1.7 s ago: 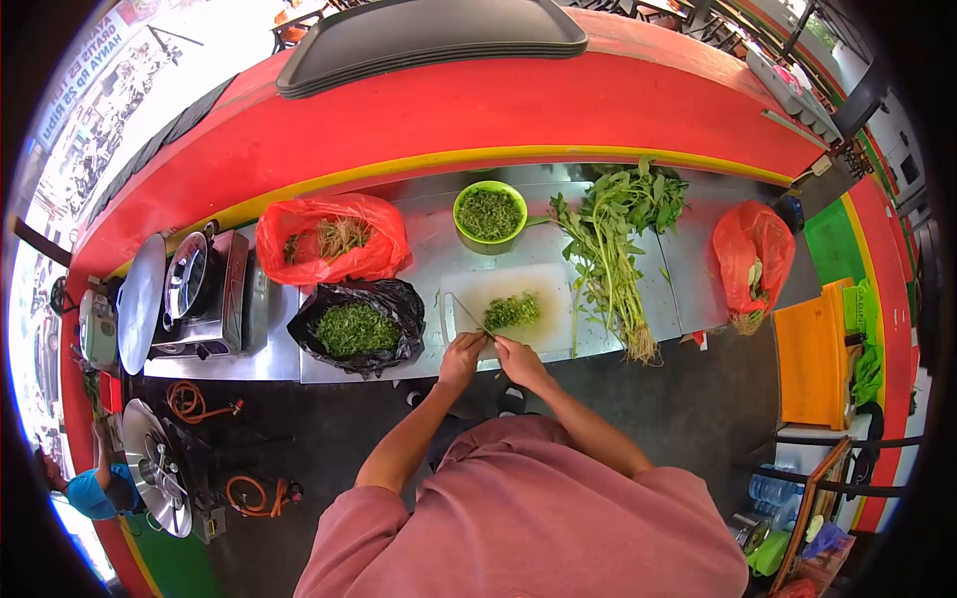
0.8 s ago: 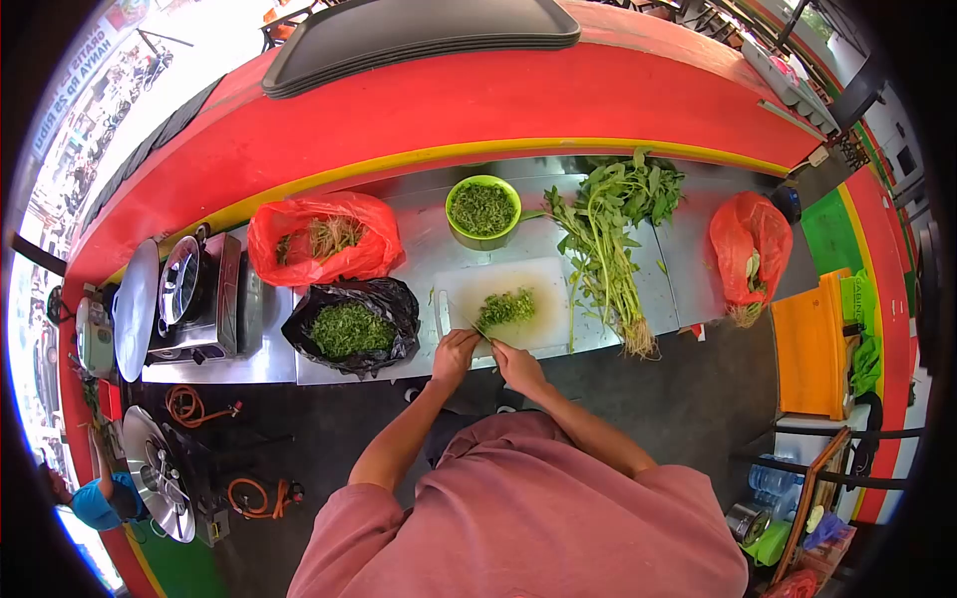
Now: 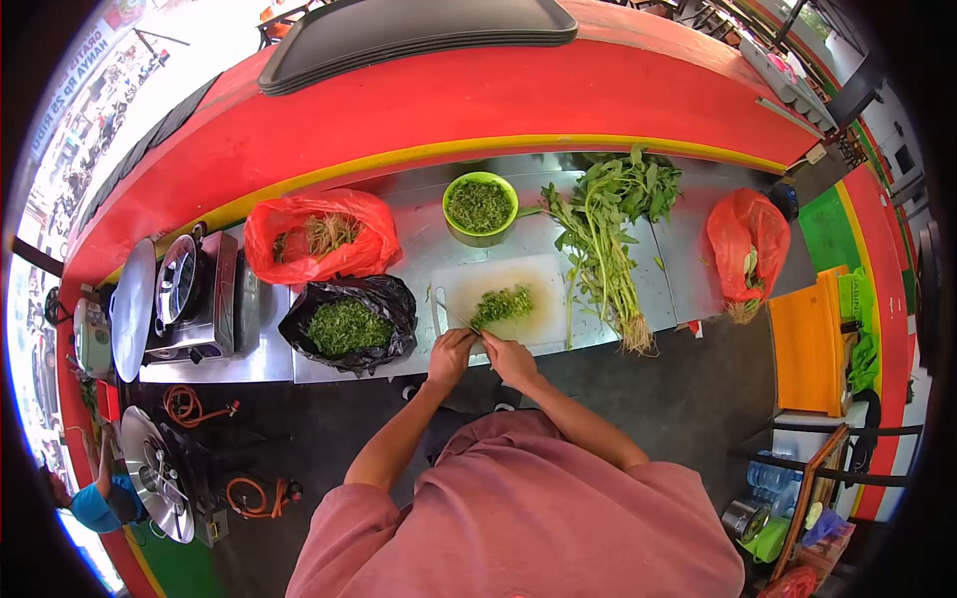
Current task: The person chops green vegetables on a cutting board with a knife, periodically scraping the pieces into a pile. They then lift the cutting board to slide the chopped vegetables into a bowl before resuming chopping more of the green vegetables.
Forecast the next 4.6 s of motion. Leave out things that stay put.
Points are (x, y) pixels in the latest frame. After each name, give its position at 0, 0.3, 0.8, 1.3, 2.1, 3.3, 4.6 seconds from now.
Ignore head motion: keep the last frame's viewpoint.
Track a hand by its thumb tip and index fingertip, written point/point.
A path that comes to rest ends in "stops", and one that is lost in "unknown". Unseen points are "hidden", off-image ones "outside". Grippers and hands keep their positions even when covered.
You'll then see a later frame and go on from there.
kitchen knife: (465, 324) (462, 317) (485, 318) (477, 325) stops

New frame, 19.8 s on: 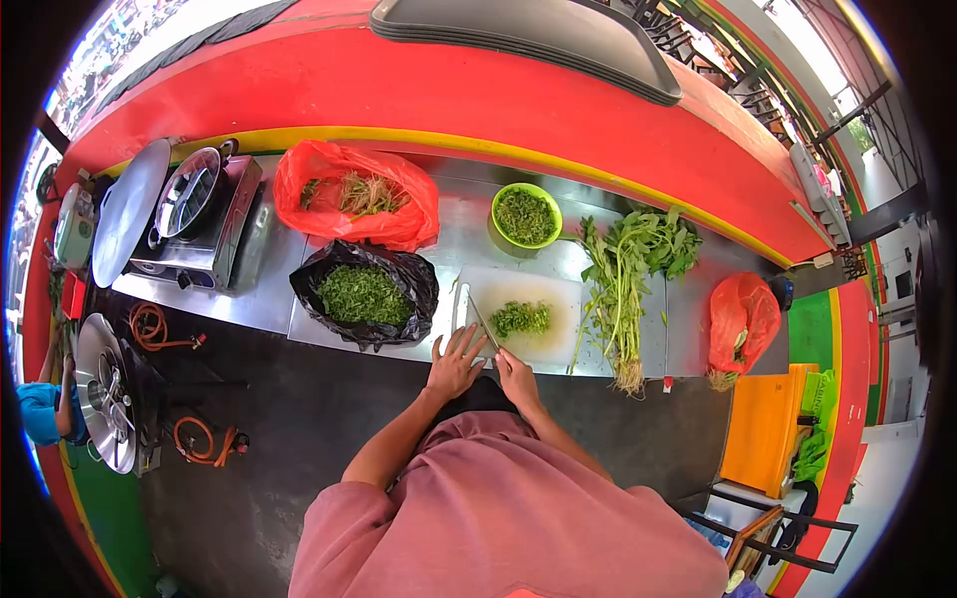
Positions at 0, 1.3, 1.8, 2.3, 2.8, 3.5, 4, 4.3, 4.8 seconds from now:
kitchen knife: (484, 324) (547, 323) (562, 328) (576, 325) (552, 316) (579, 324) (584, 328) (575, 298) (532, 299)
white cutting board: (519, 315) (519, 315) (519, 315) (519, 315) (519, 315) (515, 317) (512, 331) (495, 319) (467, 269)
pile of chopped green vegetables: (522, 318) (529, 319) (539, 325) (534, 318) (529, 315) (522, 321) (526, 333) (514, 317) (487, 256)
left hand: (483, 359)/(484, 333) (532, 335)/(524, 292) (542, 332)/(546, 299) (541, 327)/(538, 287) (521, 318)/(513, 276) (457, 306)/(451, 302) (484, 317)/(476, 327) (459, 314)/(452, 323) (435, 264)/(431, 277)
right hand: (496, 353)/(499, 346) (549, 353)/(552, 345) (561, 357)/(564, 349) (576, 355)/(577, 352) (553, 345)/(555, 337) (568, 350)/(571, 341) (574, 354)/(573, 350) (574, 327)/(570, 328) (534, 298)/(537, 297)

